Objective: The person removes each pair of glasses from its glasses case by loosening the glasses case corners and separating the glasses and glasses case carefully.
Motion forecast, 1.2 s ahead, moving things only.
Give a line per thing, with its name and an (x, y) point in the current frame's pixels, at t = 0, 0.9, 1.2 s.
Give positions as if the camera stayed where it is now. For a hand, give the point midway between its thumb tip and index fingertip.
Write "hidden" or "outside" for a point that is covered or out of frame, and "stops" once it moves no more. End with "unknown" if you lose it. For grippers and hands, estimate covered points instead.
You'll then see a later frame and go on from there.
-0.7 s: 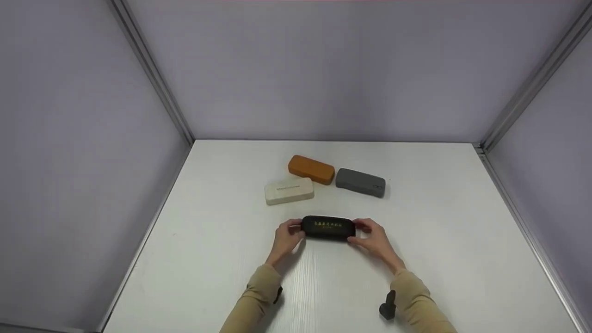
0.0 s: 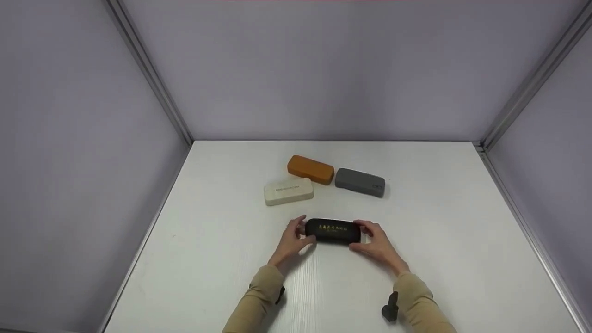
left hand: (309, 228) (319, 236) (319, 237)

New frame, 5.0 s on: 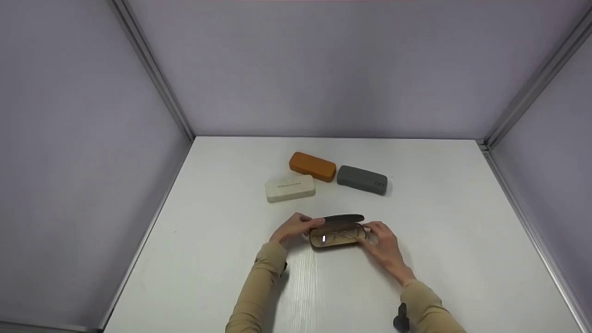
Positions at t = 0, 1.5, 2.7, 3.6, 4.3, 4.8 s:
thin wire-frame glasses: (339, 236) (336, 237) (341, 235) (369, 235) (404, 218) (414, 211)

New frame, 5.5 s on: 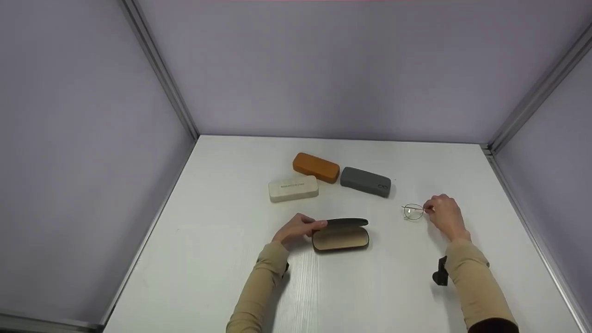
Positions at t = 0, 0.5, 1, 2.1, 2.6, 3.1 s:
right hand: (425, 210) (424, 206) (423, 206) (421, 204) (419, 201) (405, 201)

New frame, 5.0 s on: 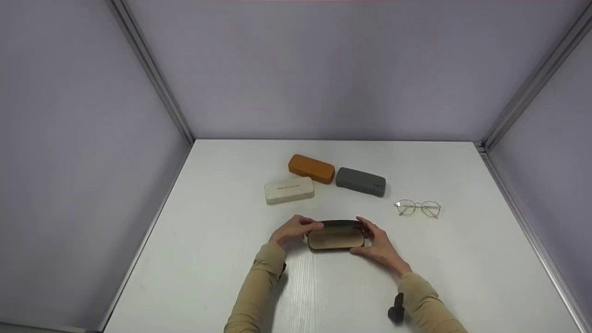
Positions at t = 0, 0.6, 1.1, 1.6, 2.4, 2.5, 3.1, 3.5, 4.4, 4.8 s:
black glasses case with gold lettering: (336, 235) (335, 237) (335, 238) (335, 238) (334, 236) (334, 236) (326, 230) (319, 226) (299, 222) (285, 220)
left hand: (320, 227) (320, 231) (320, 237) (320, 238) (318, 236) (318, 236) (308, 229) (300, 226) (277, 222) (261, 219)
right hand: (352, 234) (352, 236) (353, 235) (351, 236) (349, 238) (349, 238) (343, 233) (337, 230) (320, 227) (308, 224)

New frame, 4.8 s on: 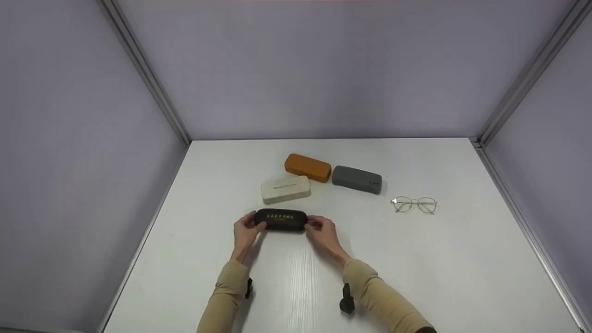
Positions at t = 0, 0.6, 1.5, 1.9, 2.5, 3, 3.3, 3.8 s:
black glasses case with gold lettering: (281, 219) (261, 217) (249, 213) stops
left hand: (259, 218) (238, 217) (225, 213) (224, 212) (241, 198) (262, 194) (266, 194) (270, 195)
right hand: (305, 223) (284, 223) (268, 218) (268, 217) (307, 199) (312, 192) (307, 192) (307, 192)

